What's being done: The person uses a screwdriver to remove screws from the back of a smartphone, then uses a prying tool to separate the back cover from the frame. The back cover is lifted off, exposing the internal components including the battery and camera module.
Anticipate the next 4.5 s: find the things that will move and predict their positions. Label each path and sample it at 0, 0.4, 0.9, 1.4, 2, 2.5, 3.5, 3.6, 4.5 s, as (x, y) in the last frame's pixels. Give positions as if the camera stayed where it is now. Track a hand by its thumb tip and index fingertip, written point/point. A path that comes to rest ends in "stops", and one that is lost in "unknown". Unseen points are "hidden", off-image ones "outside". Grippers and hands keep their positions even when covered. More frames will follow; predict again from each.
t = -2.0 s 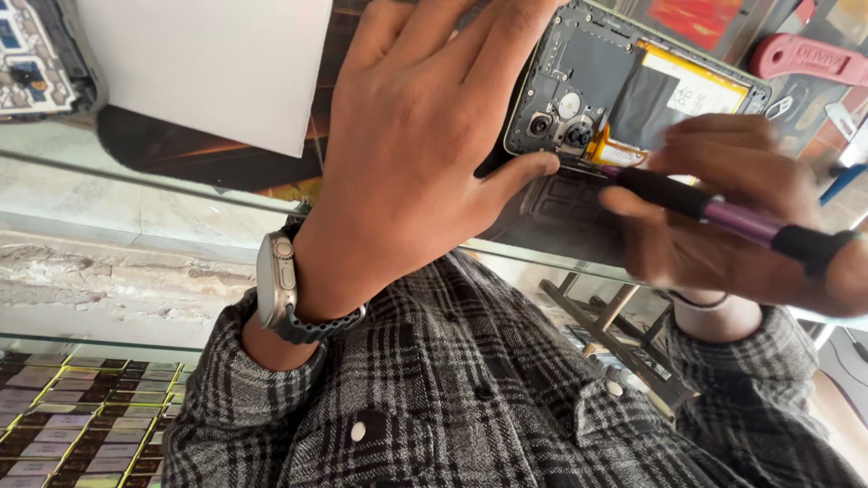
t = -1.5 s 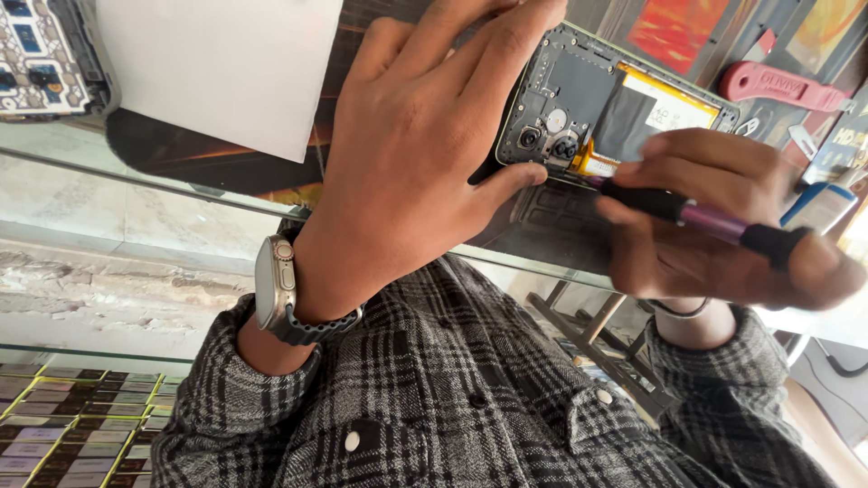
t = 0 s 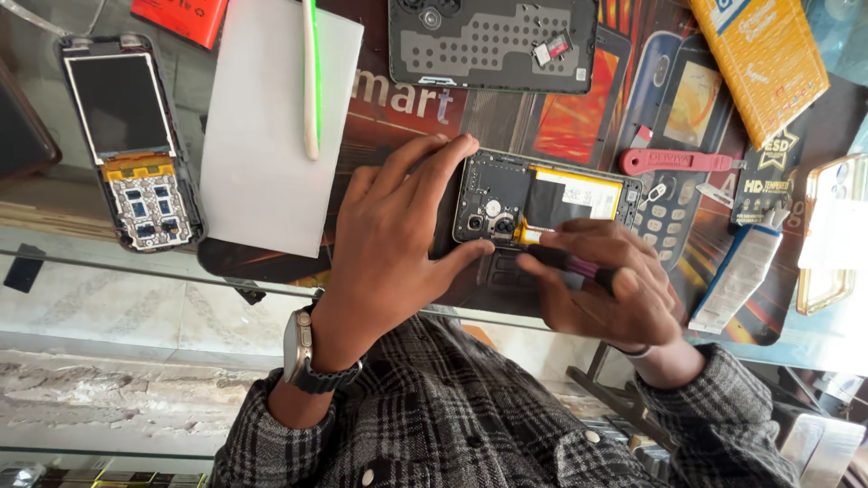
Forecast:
smartphone with back cover removed: (545, 206) (544, 205) (534, 196) (525, 193) stops
purple and black screwdriver: (570, 263) (574, 255) (597, 264) (590, 217) (557, 251) (556, 228) (553, 244) (554, 234) (568, 244)
right hand: (524, 256)/(629, 265) (533, 252)/(589, 236) (670, 264)/(567, 249) (552, 223)/(655, 210) (513, 248)/(599, 248) (516, 251)/(605, 226) (510, 239)/(603, 230) (521, 244)/(610, 229) (554, 248)/(613, 213)

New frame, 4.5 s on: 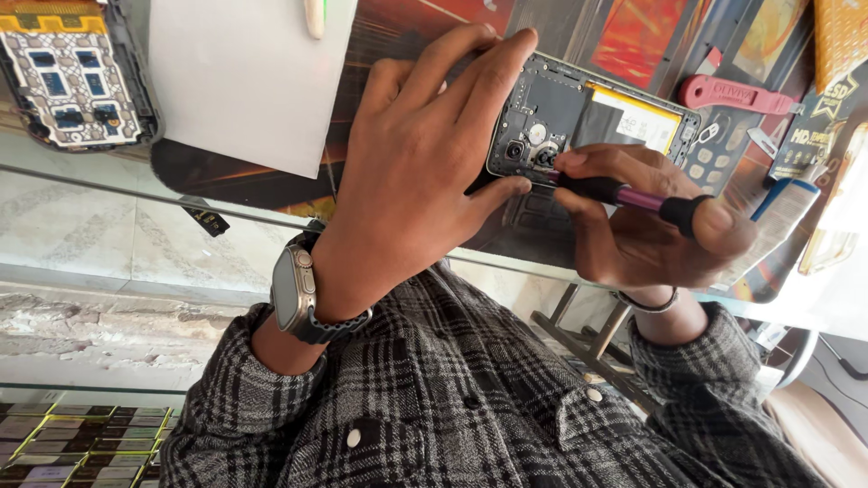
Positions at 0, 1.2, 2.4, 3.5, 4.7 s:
smartphone with back cover removed: (591, 129) (581, 133) (579, 132) (579, 133) (566, 137)
purple and black screwdriver: (624, 195) (649, 164) (616, 183) (607, 184) (631, 229)
left hand: (523, 185)/(524, 34) (519, 189)/(520, 42) (516, 191)/(514, 44) (516, 186)/(515, 44) (518, 187)/(509, 50)
right hand: (597, 198)/(705, 161) (578, 170)/(765, 158) (563, 186)/(705, 185) (546, 188)/(692, 172) (558, 186)/(700, 200)

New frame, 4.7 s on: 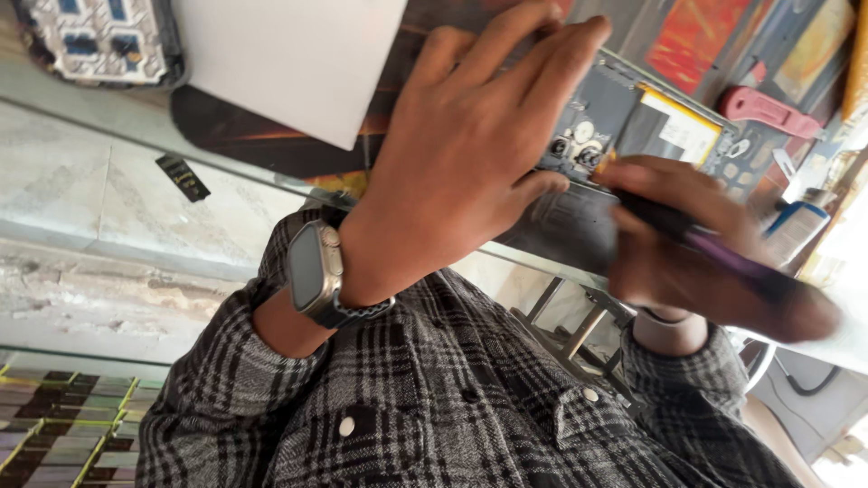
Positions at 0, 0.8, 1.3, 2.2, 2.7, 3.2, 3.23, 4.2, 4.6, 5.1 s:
smartphone with back cover removed: (635, 133) (597, 119) (585, 134) (585, 137) (607, 132) (607, 108) (610, 127) (633, 129) (631, 126) (615, 125)
purple and black screwdriver: (694, 237) (715, 107) (676, 120) (676, 120) (683, 102) (679, 114) (665, 128) (683, 132) (710, 169) (692, 156)
left hand: (565, 182)/(594, 30) (553, 178)/(580, 27) (551, 176)/(575, 27) (545, 173)/(576, 29) (543, 167)/(587, 18) (551, 186)/(575, 27) (551, 185)/(577, 27) (563, 181)/(595, 23) (559, 184)/(593, 26) (549, 181)/(585, 26)
right hand: (609, 184)/(791, 214) (619, 112)/outside (596, 125)/(790, 111) (598, 118)/(827, 110) (588, 127)/(822, 119) (576, 137)/(824, 124) (577, 136)/(826, 125) (603, 133)/(820, 131) (622, 150)/outside (615, 162)/(827, 166)

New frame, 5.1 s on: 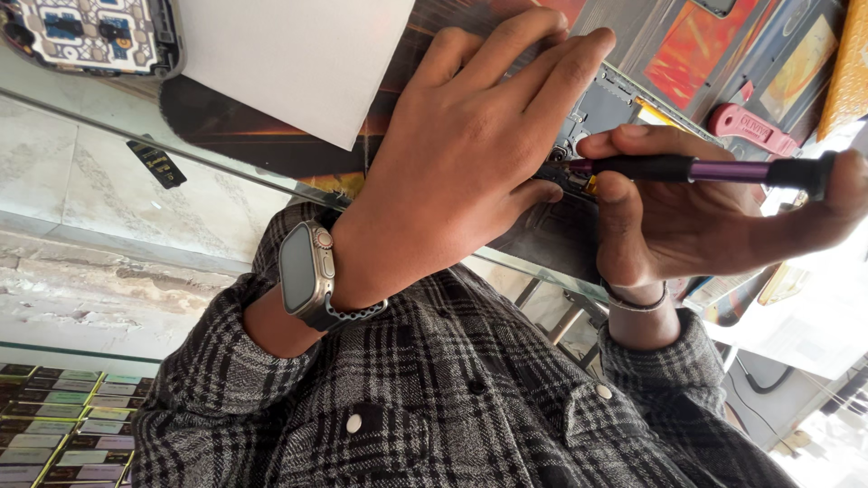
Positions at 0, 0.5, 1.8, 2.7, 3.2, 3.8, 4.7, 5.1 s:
smartphone with back cover removed: (624, 136) (636, 144) (648, 145) (659, 139) (706, 155) (720, 178) (706, 151) (850, 134)
purple and black screwdriver: (694, 169) (660, 204) (678, 179) (708, 162) (755, 209) (866, 122) outside outside
left hand: (553, 187)/(604, 35) (552, 182)/(602, 41) (561, 191)/(618, 35) (559, 196)/(626, 25) (577, 198)/(678, 19) (596, 222)/(674, 41) (598, 209)/(708, 19) (656, 219)/outside
right hand: (616, 171)/(826, 187) (576, 170)/(793, 229) (573, 184)/(803, 194) (582, 167)/outside (598, 183)/outside (730, 154)/outside (645, 211)/(713, 119) outside

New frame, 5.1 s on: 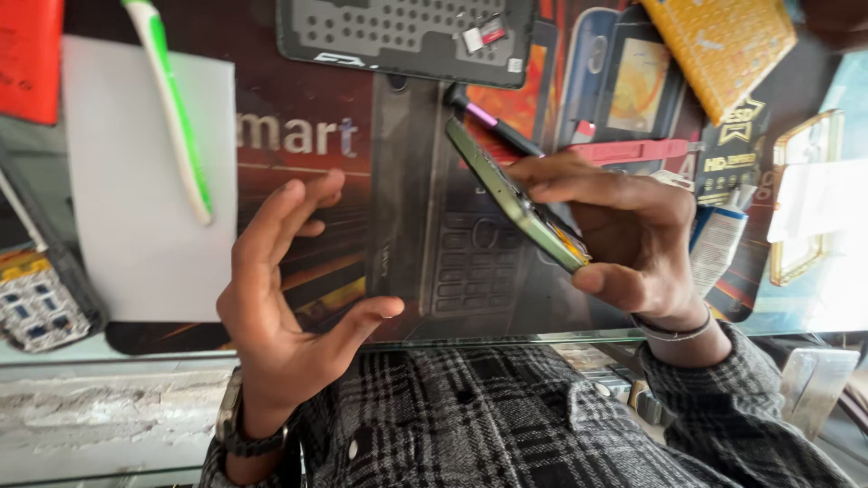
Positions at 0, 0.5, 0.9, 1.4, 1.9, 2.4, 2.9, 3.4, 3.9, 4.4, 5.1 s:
smartphone with back cover removed: (518, 198) (543, 201) (538, 196) (547, 203) (509, 247) (468, 270) (458, 277) (459, 264) (457, 245) (463, 194) (477, 250)
left hand: (405, 310)/(295, 191) (396, 297)/(299, 188) (394, 300)/(314, 193) (412, 299)/(364, 215) (369, 275)/(355, 213) (400, 235)/(401, 161) (373, 224)/(384, 172) (362, 216)/(369, 161) (348, 203)/(332, 146) (542, 394)/(570, 237) (446, 355)/(437, 184)
right hand: (579, 276)/(545, 196) (631, 208)/(490, 183) (625, 190)/(491, 169) (643, 203)/(500, 147) (593, 238)/(457, 240) (550, 252)/(419, 248) (538, 257)/(412, 255) (542, 246)/(409, 256) (532, 216)/(417, 233) (553, 228)/(457, 236) (482, 307)/(469, 241)

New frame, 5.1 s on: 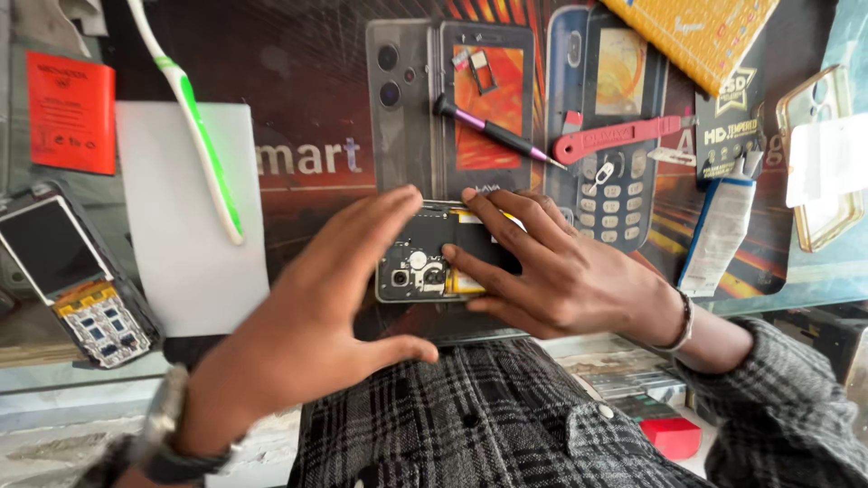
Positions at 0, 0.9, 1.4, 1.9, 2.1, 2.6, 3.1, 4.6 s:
smartphone with back cover removed: (468, 252) (462, 231) (462, 237) (456, 228) (451, 225) (454, 227) (450, 227) (445, 227)
purple and black screwdriver: (496, 133) (575, 40) (511, 26) (557, 119) (574, 153) (567, 199) (577, 206) (559, 176)
left hand: (436, 356)/(417, 192) (421, 306)/(377, 206) (410, 290)/(377, 226) (411, 282)/(377, 226) (412, 282)/(380, 227) (413, 287)/(385, 226) (409, 287)/(383, 224) (407, 281)/(377, 215)
right hand: (476, 308)/(458, 244) (569, 64)/(573, 54) (507, 38)/(514, 39) unknown

